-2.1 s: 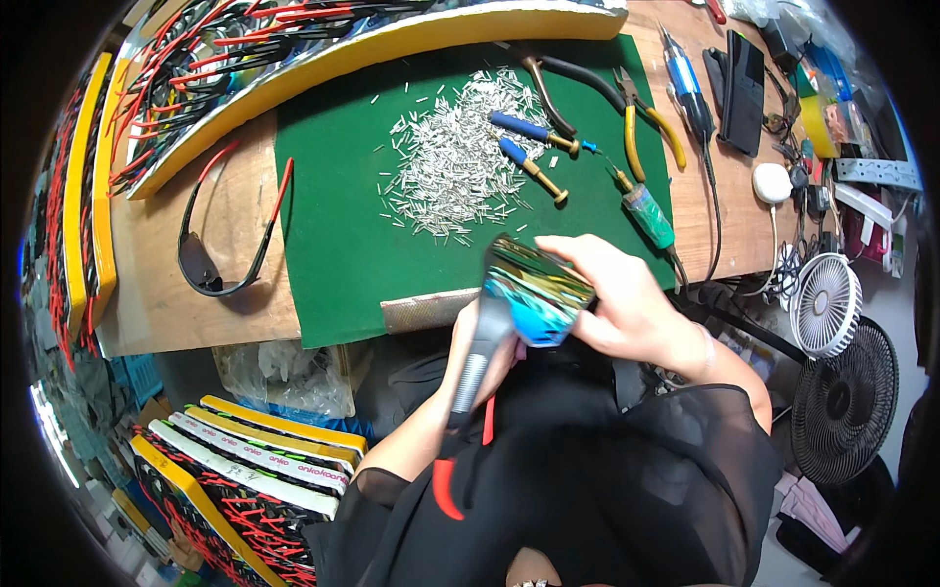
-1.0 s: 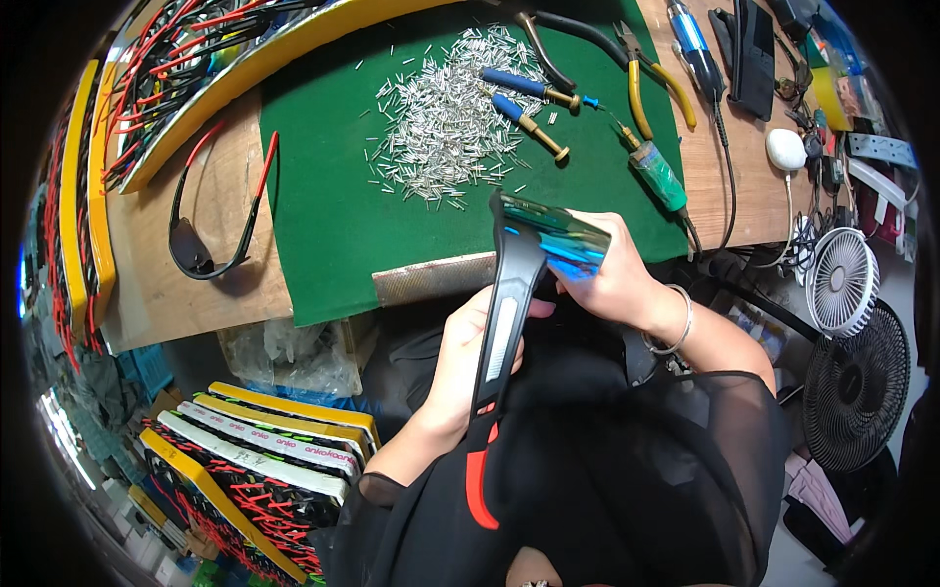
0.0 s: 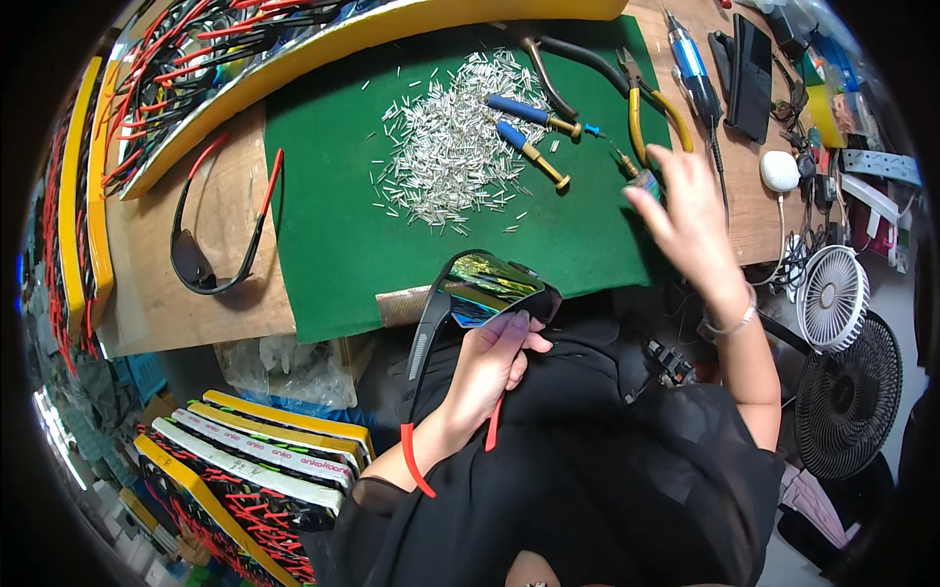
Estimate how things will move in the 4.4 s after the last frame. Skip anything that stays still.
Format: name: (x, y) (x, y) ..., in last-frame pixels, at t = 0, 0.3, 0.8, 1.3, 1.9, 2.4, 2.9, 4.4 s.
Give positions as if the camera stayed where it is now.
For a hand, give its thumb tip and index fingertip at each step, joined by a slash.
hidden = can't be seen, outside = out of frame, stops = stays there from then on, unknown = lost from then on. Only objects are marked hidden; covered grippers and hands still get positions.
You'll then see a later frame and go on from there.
black sunglasses with mirrored lens and red tips: (489, 288) (426, 297) (449, 294) (462, 285) (474, 283) (481, 279) (466, 278) (466, 276)
green corded electric screwdriver: (646, 186) (636, 209) (566, 260) (594, 241) (580, 239) (608, 335) (586, 330) (561, 318)
left hand: (517, 315)/(535, 328) (489, 315)/(512, 328) (502, 316)/(523, 326) (511, 310)/(530, 322) (518, 309)/(534, 321) (515, 305)/(536, 316) stops
right hand: (640, 194)/(658, 152) (619, 226)/(625, 186) (562, 277)/(555, 226) (576, 261)/(559, 223) (571, 261)/(539, 216) (607, 347)/(564, 325) (582, 336)/(552, 313) (571, 324)/(573, 308)

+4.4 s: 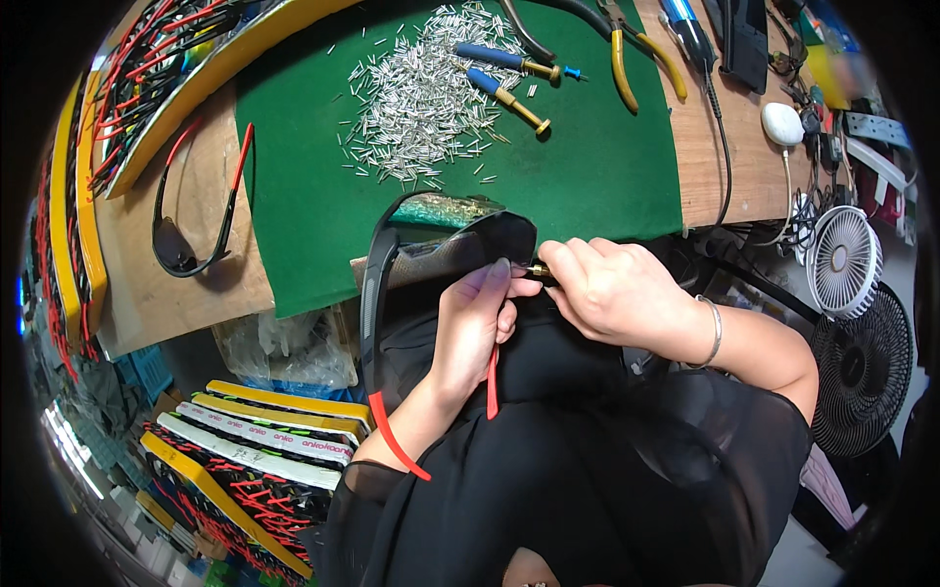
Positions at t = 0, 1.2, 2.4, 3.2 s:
black sunglasses with mirrored lens and red tips: (448, 235) (450, 248) (402, 235) (472, 156)
green corded electric screwdriver: (551, 274) (556, 265) (612, 202) (645, 149)
left hand: (498, 263)/(524, 275) (497, 267)/(518, 281) (482, 266)/(501, 272) (489, 250)/(509, 248)
right hand: (565, 283)/(565, 264) (554, 279)/(561, 248) (611, 227)/(612, 186) (482, 189)/(482, 185)

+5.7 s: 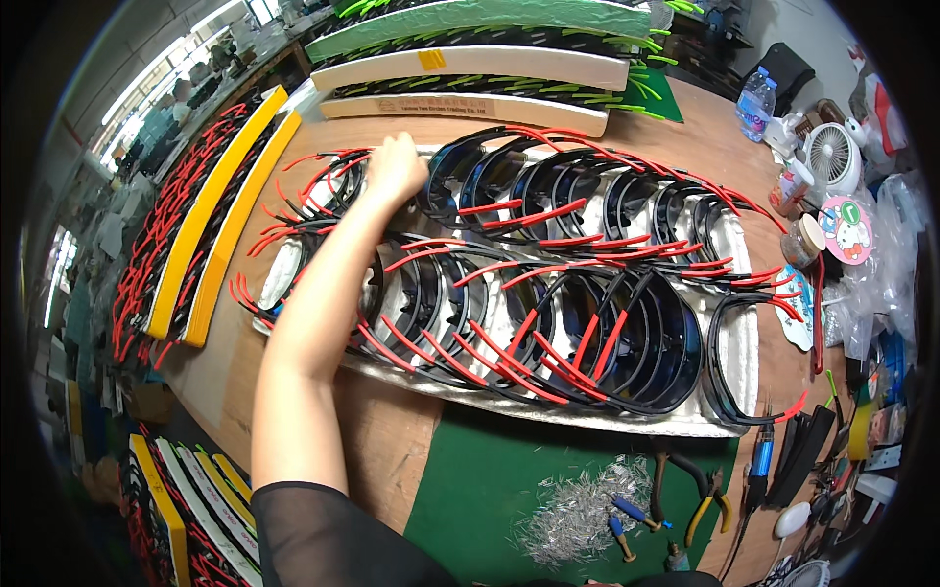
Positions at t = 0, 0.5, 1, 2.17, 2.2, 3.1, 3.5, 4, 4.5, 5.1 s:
black sunglasses with mirrored lens and red tips: hidden hidden hidden (351, 473) (351, 471) outside outside outside outside (506, 569)
black sunglasses with mirrored lens and red tips: hidden (390, 161) (223, 112) (379, 515) stops
left hand: (422, 165)/(404, 158) (390, 174)/(382, 166) (222, 194)/(222, 165) (346, 467)/(358, 452) (344, 466)/(356, 453) (523, 563)/(525, 539) (539, 577)/(544, 557) outside/(571, 586) outside/(580, 585) outside

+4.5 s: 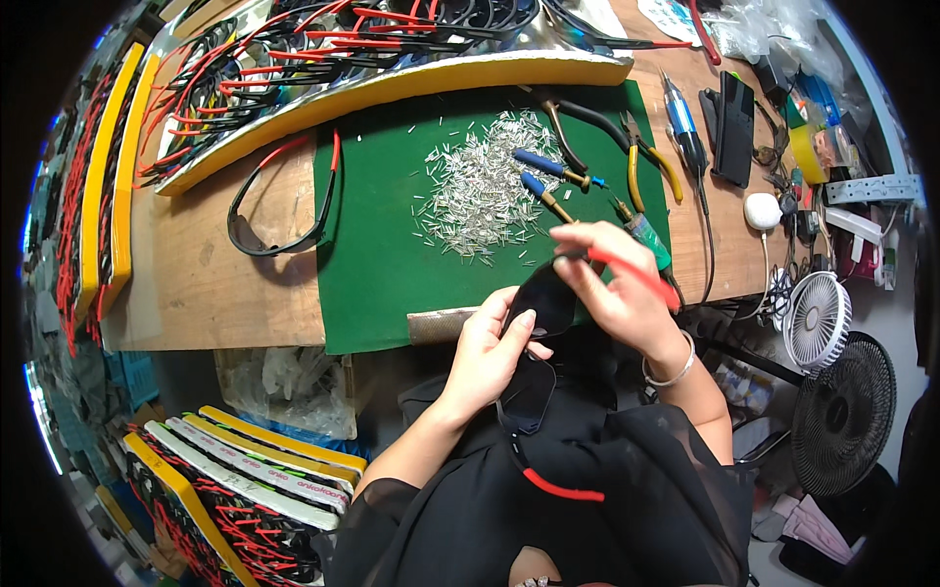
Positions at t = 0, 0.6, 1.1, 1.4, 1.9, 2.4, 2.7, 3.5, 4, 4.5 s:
black sunglasses with mirrored lens and red tips: (532, 345) (448, 303) (461, 288) (460, 294) (461, 295) (467, 313) (466, 338) (455, 329) (472, 312) (474, 306)
blue and brass hand screwdriver: (546, 198) (546, 198) (559, 196) (604, 328) (585, 335) (582, 329) (577, 332) (565, 326) (579, 327) (580, 324)
left hand: (533, 313)/(539, 289) (524, 345)/(538, 341) (530, 335)/(546, 346) (525, 336)/(541, 347) (525, 334)/(541, 344) (527, 333)/(543, 344) (528, 332)/(545, 344) (526, 329)/(543, 343) stops
right hand: (559, 264)/(562, 240) (557, 212)/(563, 185) (558, 209)/(574, 198) (604, 328)/(608, 322) (580, 339)/(586, 332) (575, 335)/(584, 329) (572, 343)/(584, 331) (579, 331)/(574, 324) (573, 338)/(592, 323) (573, 333)/(590, 319)

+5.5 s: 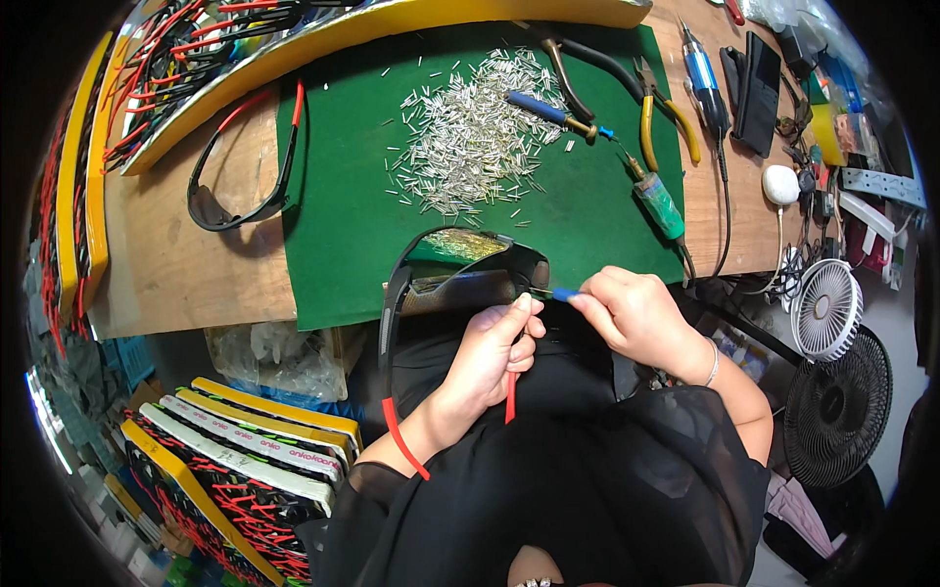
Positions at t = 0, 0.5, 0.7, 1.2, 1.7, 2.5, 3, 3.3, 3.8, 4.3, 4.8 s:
black sunglasses with mirrored lens and red tips: (464, 267) (466, 269) (470, 267) (478, 264) hidden hidden (485, 265) stops

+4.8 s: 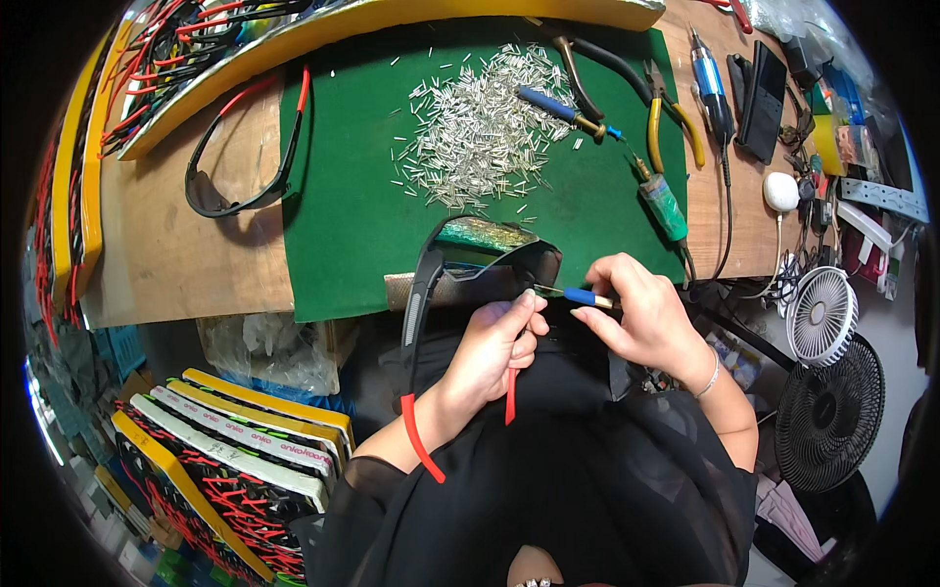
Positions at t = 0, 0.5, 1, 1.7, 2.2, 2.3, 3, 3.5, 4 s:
black sunglasses with mirrored lens and red tips: (485, 255) (478, 252) (472, 248) (530, 338) (429, 300) (447, 295) (466, 308) (545, 350) (518, 355)
blue and brass hand screwdriver: (595, 299) (587, 297) (605, 307) (552, 159) stops
yellow-handled cutting pliers: (668, 114) (668, 114) (668, 114) (665, 109) (667, 279) (608, 347) (570, 342) (605, 372) (602, 366)
right hand: (581, 311)/(595, 286) (582, 312)/(597, 288) (599, 313)/(610, 287) (646, 126)/(672, 120) (642, 292)/(664, 283) (594, 363)/(617, 346) (553, 359)/(578, 346) (576, 366)/(595, 358) (591, 367)/(609, 361)

